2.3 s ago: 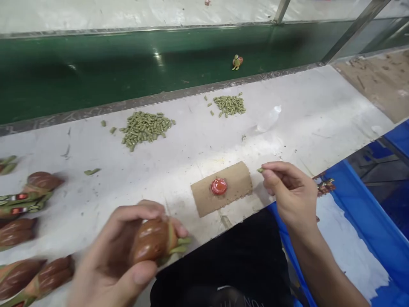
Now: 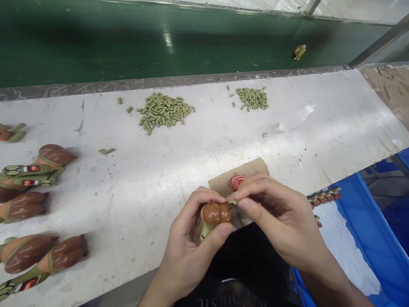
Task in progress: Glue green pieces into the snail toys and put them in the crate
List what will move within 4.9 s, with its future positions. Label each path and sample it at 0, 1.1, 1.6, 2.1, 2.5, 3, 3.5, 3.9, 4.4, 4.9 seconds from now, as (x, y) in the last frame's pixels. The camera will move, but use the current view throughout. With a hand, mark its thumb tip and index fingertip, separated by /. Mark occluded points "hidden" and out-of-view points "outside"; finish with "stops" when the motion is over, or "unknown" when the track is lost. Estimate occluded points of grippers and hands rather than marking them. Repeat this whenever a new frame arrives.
brown and green snail toy: (213, 217) (216, 224) (203, 211) (198, 212) (205, 218) (219, 219) (223, 221) (228, 217) (239, 211) (240, 213)
small green piece: (233, 202) hidden (220, 206) (216, 205) (222, 218) (234, 219) (245, 219) (249, 213) (258, 209) (261, 212)
small green piece: hidden hidden hidden hidden (213, 171) (245, 210) (247, 180) (249, 186) (253, 195) (251, 198)
left hand: (230, 216)/(227, 206) (237, 226)/(233, 216) (197, 204)/(208, 200) (195, 202)/(208, 202) (201, 197)/(210, 192) (244, 206)/(248, 218) (228, 211)/(231, 208) (235, 210)/(236, 203) (247, 207)/(249, 200) (247, 209)/(251, 201)
right hand: (236, 199)/(232, 203) (238, 213)/(228, 219) (219, 131)/(212, 128) (197, 110)/(191, 115) (212, 169)/(209, 169) (246, 210)/(243, 210) (251, 183)/(242, 187) (254, 183)/(244, 187) (254, 192)/(255, 193) (251, 196)/(250, 198)

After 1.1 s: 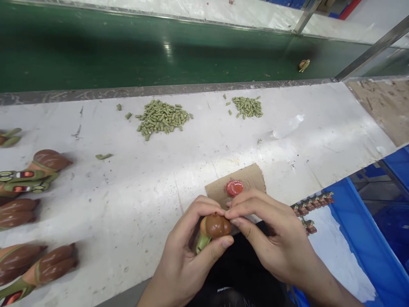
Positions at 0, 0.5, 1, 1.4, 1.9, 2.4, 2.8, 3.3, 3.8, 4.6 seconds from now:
brown and green snail toy: (213, 229) (199, 217) (195, 217) (201, 224) (215, 224) (219, 226) (224, 222) (235, 216) (236, 218) (247, 227)
small green piece: hidden (216, 211) (212, 211) (218, 223) (230, 224) (240, 224) (245, 218) (253, 214) (256, 217) (269, 226)
small green piece: hidden hidden hidden (210, 177) (240, 215) (243, 186) (245, 191) (248, 200) (246, 203) (263, 211)
left hand: (233, 231)/(229, 221) (194, 209)/(205, 206) (192, 208)/(204, 208) (198, 203)/(207, 198) (239, 211)/(243, 223) (225, 216)/(227, 213) (231, 215)/(233, 209) (242, 212)/(245, 205) (243, 214)/(246, 206) (256, 227)/(261, 217)
right hand: (234, 218)/(225, 224) (216, 138)/(209, 136) (195, 118)/(189, 123) (209, 176)/(206, 175) (241, 215)/(238, 215) (247, 189)/(238, 192) (249, 189)/(240, 192) (249, 197)/(249, 198) (246, 202)/(245, 203) (264, 214)/(267, 210)

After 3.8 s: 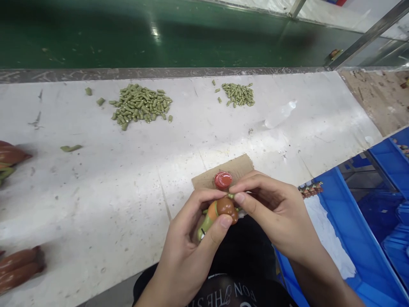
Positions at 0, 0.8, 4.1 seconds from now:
brown and green snail toy: (220, 212) (231, 222) hidden
small green piece: (242, 211) (255, 219) hidden
small green piece: (231, 196) (249, 204) hidden
left hand: (228, 208)/(232, 199) (241, 221)/(246, 210) unknown
right hand: (232, 195)/(230, 196) (250, 207)/(252, 203) (193, 144)/(181, 143)

